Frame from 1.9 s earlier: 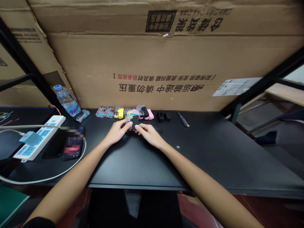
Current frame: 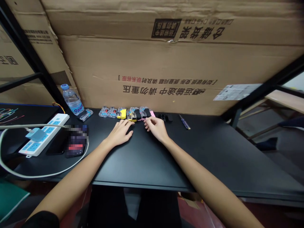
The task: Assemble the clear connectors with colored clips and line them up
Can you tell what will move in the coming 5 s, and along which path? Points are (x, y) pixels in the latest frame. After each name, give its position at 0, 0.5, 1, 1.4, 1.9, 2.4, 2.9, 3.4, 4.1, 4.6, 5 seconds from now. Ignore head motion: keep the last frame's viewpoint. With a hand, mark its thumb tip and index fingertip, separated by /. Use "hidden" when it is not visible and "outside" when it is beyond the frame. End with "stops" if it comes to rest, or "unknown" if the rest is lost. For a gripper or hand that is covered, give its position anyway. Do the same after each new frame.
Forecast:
clear connector with red and blue parts: (113, 112) (113, 112) (113, 112) (116, 124) (133, 130) (130, 127) stops
black plastic clip: (162, 117) (162, 117) (162, 117) (165, 117) (167, 118) (164, 113) (135, 123) (134, 123) (135, 128) (134, 128) (137, 128)
left hand: (132, 131)/(136, 125) (133, 129)/(136, 119) (116, 120)/(117, 115) (120, 122)/(117, 128) (138, 133)/(133, 137) (133, 127)/(133, 129) (137, 124)/(133, 127) (137, 124)/(131, 127) (136, 124)/(132, 127) (133, 124)/(132, 125) (137, 125)/(136, 125)
right hand: (144, 118)/(144, 123) (141, 126)/(137, 123) (149, 122)/(145, 122) (158, 117)/(154, 117) (162, 116)/(163, 117) (165, 114)/(166, 113) (145, 128)/(145, 123) (155, 131)/(156, 130) (151, 130)/(151, 130) (148, 130)/(143, 130) (141, 126)/(140, 125)

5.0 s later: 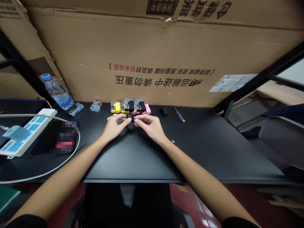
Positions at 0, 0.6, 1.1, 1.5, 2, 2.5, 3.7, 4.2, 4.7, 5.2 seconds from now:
left hand: (131, 119)/(129, 120) (132, 121)/(130, 120) (132, 121)/(130, 121) (131, 122)/(130, 119) (133, 123)/(131, 120) (136, 123)/(132, 125) (130, 124)/(131, 121) (130, 122)/(130, 119) (130, 122)/(129, 119) (128, 127)/(130, 123)
right hand: (134, 121)/(133, 119) (135, 120)/(134, 119) (133, 120)/(135, 119) (134, 121)/(135, 123) (136, 116)/(137, 124) (136, 117)/(135, 122) (133, 125)/(134, 127) (132, 122)/(134, 126) (140, 115)/(141, 120) (150, 125)/(152, 123)

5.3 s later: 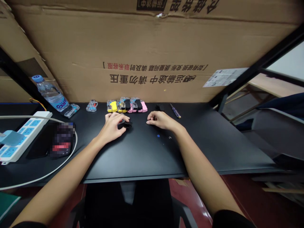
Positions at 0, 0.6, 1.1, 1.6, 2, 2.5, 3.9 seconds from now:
left hand: (124, 127)/(127, 123) (124, 127)/(128, 124) (127, 127)/(129, 123) (130, 127)/(130, 121) (131, 127)/(130, 123) (131, 128)/(131, 123) (128, 127)/(130, 123)
right hand: (146, 123)/(148, 121) (133, 122)/(131, 122) (133, 124)/(131, 123) (133, 122)/(129, 121) (135, 123)/(129, 122) (134, 122)/(130, 123) (135, 119)/(132, 121)

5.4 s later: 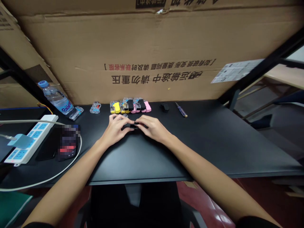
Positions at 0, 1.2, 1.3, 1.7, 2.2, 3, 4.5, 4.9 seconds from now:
clear connector with red and blue parts: (124, 117) (124, 117) (124, 117) (124, 117) (124, 117) (124, 117) (124, 117) (120, 123)
black plastic clip: (134, 126) (134, 125) (134, 125) (134, 125) (133, 123) (134, 127) (136, 126) (139, 122)
left hand: (132, 128)/(133, 123) (133, 128)/(136, 123) (132, 128)/(136, 123) (133, 128)/(136, 123) (134, 127)/(133, 123) (135, 128)/(134, 121) (104, 117)/(96, 123) (111, 123)/(122, 119)
right hand: (137, 124)/(134, 124) (137, 124)/(135, 124) (137, 124)/(135, 124) (137, 124)/(136, 126) (149, 111)/(148, 114) (147, 120)/(146, 120) (135, 122)/(139, 123) (139, 116)/(139, 115)

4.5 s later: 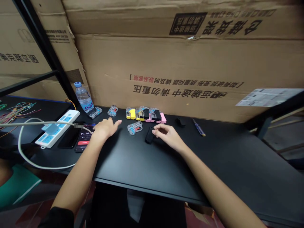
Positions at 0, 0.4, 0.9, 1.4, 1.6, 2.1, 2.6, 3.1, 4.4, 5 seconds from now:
clear connector with red and blue parts: (135, 128) (135, 128) (143, 136) (143, 127) (142, 125) (144, 127) (146, 128) (146, 128) (145, 121) (146, 119)
black plastic clip: (150, 134) (154, 131) (157, 133) (159, 131) (158, 131) (155, 135) (152, 135) (149, 134) (149, 125) (149, 122)
left hand: (120, 120)/(112, 124) (126, 127)/(136, 125) (142, 142)/(147, 135) (145, 130)/(143, 130) (145, 125)/(142, 127) (145, 125)/(143, 128) (146, 129)/(145, 129) (147, 131)/(145, 130) (146, 126)/(143, 129) (143, 124)/(139, 129)
right hand: (151, 130)/(154, 132) (156, 125)/(155, 124) (153, 125)/(149, 125) (156, 122)/(151, 126) (150, 130)/(151, 128) (150, 127)/(150, 134) (149, 128)/(148, 135) (149, 128)/(147, 135) (149, 127)/(150, 132) (152, 125)/(152, 132)

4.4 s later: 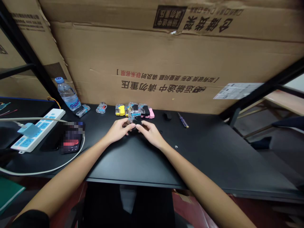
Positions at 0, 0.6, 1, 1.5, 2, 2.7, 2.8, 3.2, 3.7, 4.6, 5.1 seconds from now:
clear connector with red and blue parts: (134, 117) (135, 114) (132, 110) (123, 108) stops
clear connector with red and blue parts: (102, 108) (102, 108) (102, 108) (102, 108) (105, 107) (115, 131) (121, 134) (127, 128) (127, 123) stops
black plastic clip: (138, 120) (138, 118) (135, 113) (125, 109) stops
black plastic clip: (167, 117) (167, 117) (167, 117) (167, 117) (167, 117) (170, 115) (169, 115) (165, 116) (149, 115) (132, 123) (131, 123)
left hand: (135, 122)/(132, 125) (132, 119)/(129, 124) (129, 116)/(127, 121) (121, 108)/(119, 105) (112, 109)/(112, 104) (121, 124)/(119, 127) (127, 129)/(126, 131) (130, 127)/(131, 125) (133, 124)/(134, 117) stops
right hand: (138, 122)/(140, 127) (141, 120)/(141, 127) (137, 124)/(135, 131) (135, 128)/(132, 131) (135, 128)/(133, 130) (172, 109)/(169, 111) (170, 112)/(168, 114) (164, 118)/(161, 116) (150, 118)/(157, 118) (152, 130)/(154, 127) (152, 126)/(150, 127)

